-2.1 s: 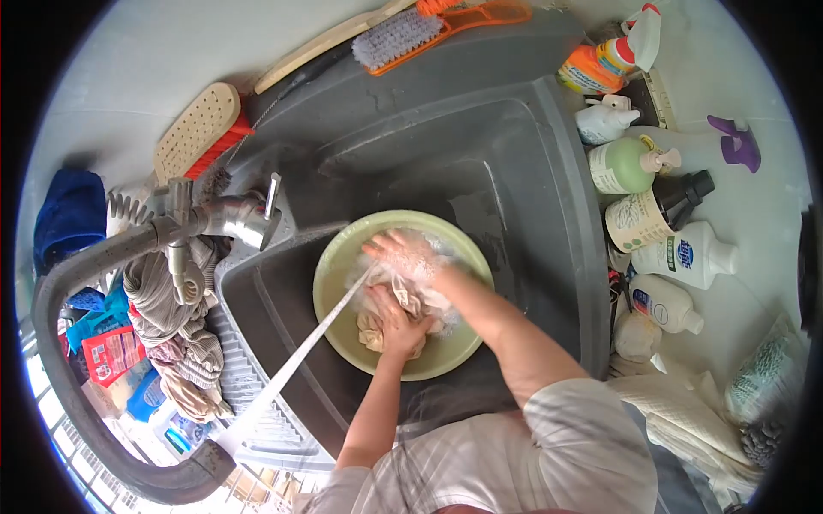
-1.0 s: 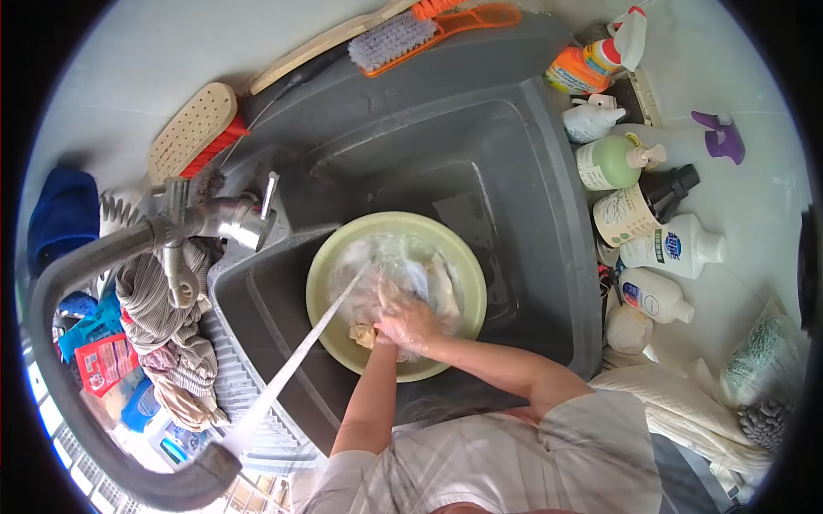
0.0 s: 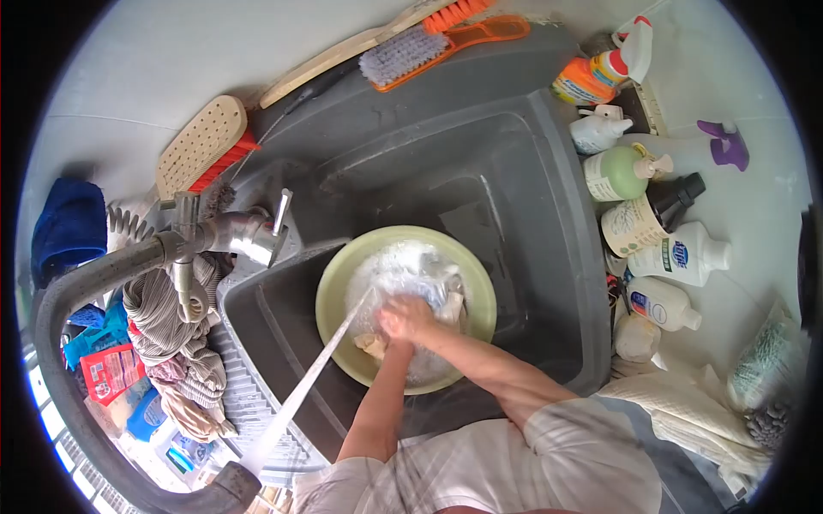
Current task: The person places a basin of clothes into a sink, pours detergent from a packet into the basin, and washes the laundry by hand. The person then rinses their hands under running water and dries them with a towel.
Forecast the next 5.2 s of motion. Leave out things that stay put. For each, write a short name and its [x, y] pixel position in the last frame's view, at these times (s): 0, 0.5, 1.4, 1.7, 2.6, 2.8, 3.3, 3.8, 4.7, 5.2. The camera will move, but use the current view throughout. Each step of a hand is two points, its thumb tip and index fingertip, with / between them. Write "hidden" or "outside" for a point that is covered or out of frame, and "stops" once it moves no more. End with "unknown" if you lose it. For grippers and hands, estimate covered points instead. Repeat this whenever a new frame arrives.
bundle of pale wet clothes: [414, 306] [400, 311] [410, 321] [405, 328] [414, 288] [389, 322] [428, 312] [408, 322] [411, 301] [402, 354]
left hand: [415, 317]/[401, 300] [418, 340]/[395, 316] [418, 360]/[414, 346] [419, 390]/[416, 377] [393, 289]/[381, 280] [405, 348]/[389, 331] [422, 315]/[393, 286] [399, 323]/[393, 310] [400, 308]/[381, 290] [405, 388]/[381, 361]
right hand: [383, 321]/[386, 317] [397, 303]/[385, 275] [401, 274]/[394, 264] [419, 312]/[413, 302] [393, 276]/[392, 248] [399, 308]/[390, 280] [414, 288]/[409, 272] [390, 290]/[396, 286] [390, 292]/[396, 277] [425, 348]/[441, 347]

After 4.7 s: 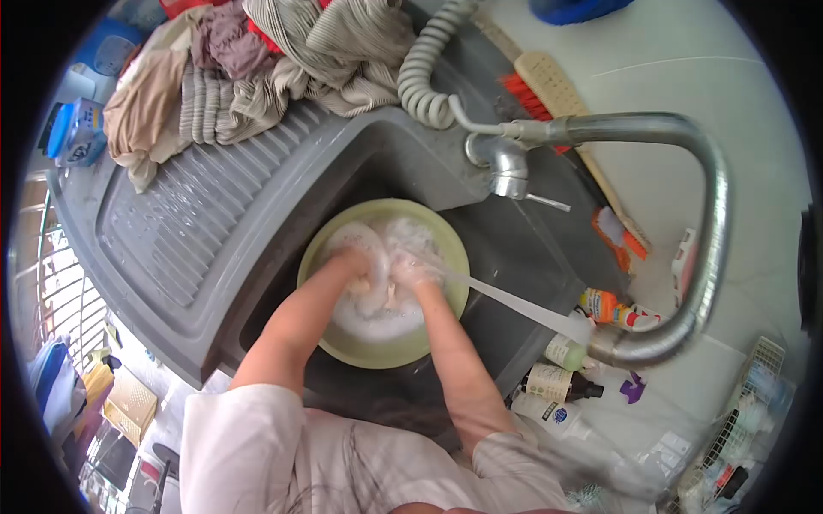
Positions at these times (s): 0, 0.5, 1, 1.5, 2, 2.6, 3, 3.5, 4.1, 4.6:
bundle of pale wet clothes: [383, 283] [389, 319] [376, 282] [383, 277] [383, 284] [389, 286] [383, 292] [392, 286] [375, 287] [392, 298]
left hand: [371, 277]/[370, 250] [356, 341]/[364, 303] [368, 308]/[362, 280] [377, 298]/[361, 262] [367, 296]/[358, 285] [369, 299]/[364, 286] [363, 294]/[356, 283] [394, 305]/[381, 265] [364, 295]/[355, 289] [378, 292]/[367, 275]
right hand: [385, 261]/[391, 256] [411, 330]/[419, 340] [377, 273]/[395, 254] [394, 259]/[408, 245] [356, 275]/[364, 282] [385, 271]/[392, 255] [362, 271]/[365, 266] [388, 283]/[413, 261] [381, 258]/[392, 249] [391, 286]/[394, 272]

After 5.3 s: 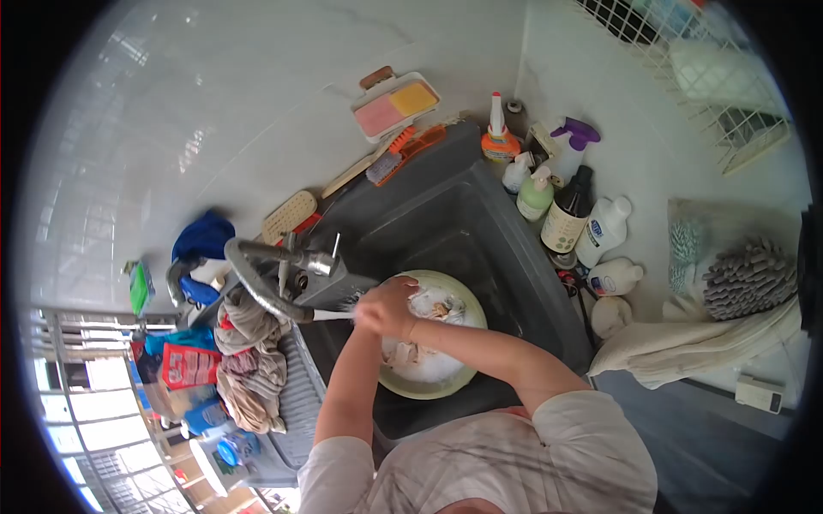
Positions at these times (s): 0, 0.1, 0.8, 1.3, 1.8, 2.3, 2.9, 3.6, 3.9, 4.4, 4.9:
left hand: [416, 286]/[416, 283] [409, 274]/[414, 277] [379, 296]/[395, 288] [360, 310]/[382, 300] [353, 291]/[361, 294] [377, 277]/[383, 272] [402, 299]/[396, 294] [376, 307]/[353, 283] [352, 315]/[365, 302] [368, 300]/[378, 297] [324, 299]/[338, 299]
right hand: [361, 318]/[360, 317] [354, 337]/[354, 333] [361, 345]/[356, 340] [326, 301]/[328, 317] [370, 307]/[370, 306] [357, 371]/[348, 364] [353, 356]/[356, 353] [353, 362]/[348, 359] [344, 314]/[351, 316] [330, 320]/[339, 331] [354, 312]/[354, 301]

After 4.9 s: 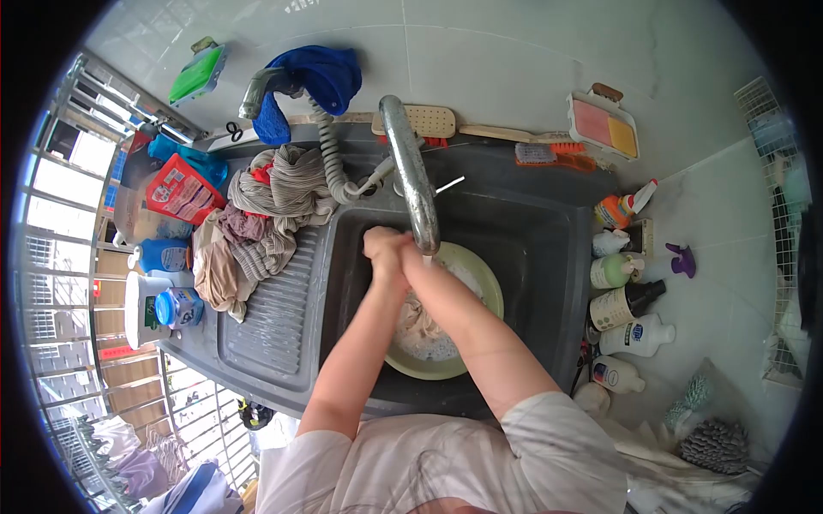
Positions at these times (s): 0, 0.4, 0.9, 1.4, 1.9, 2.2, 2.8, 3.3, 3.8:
left hand: [390, 223]/[403, 232] [410, 243]/[415, 250] [417, 232]/[429, 228] [398, 239]/[410, 230] [411, 241]/[404, 238] [434, 261]/[407, 248] [431, 250]/[441, 244] [384, 233]/[396, 232] [433, 243]/[432, 237]
right hand: [382, 247]/[390, 237] [407, 259]/[405, 253] [410, 264]/[423, 252] [399, 246]/[405, 242] [416, 246]/[412, 253] [400, 242]/[408, 243] [417, 237]/[412, 227] [395, 295]/[398, 261] [454, 253]/[460, 255]

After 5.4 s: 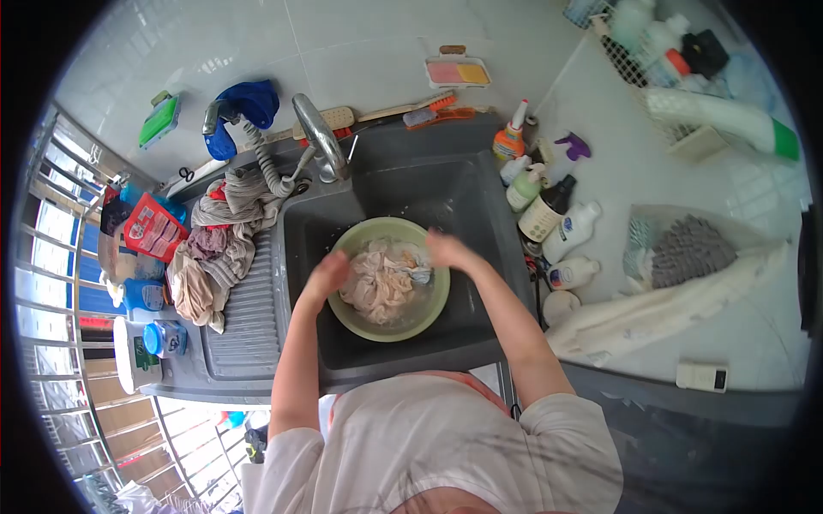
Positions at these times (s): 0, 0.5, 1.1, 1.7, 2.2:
cream patterned towel: [662, 312] [662, 312] [644, 324] [625, 404] [613, 396]
left hand: [340, 256]/[348, 258] [370, 293]/[360, 280] [506, 356]/[499, 337] [610, 398]/[598, 374] [576, 385]/[567, 378]
right hand: [399, 238]/[385, 215] [487, 314]/[492, 303] [572, 373]/[582, 356] [616, 410]/[601, 394] [610, 412]/[596, 402]

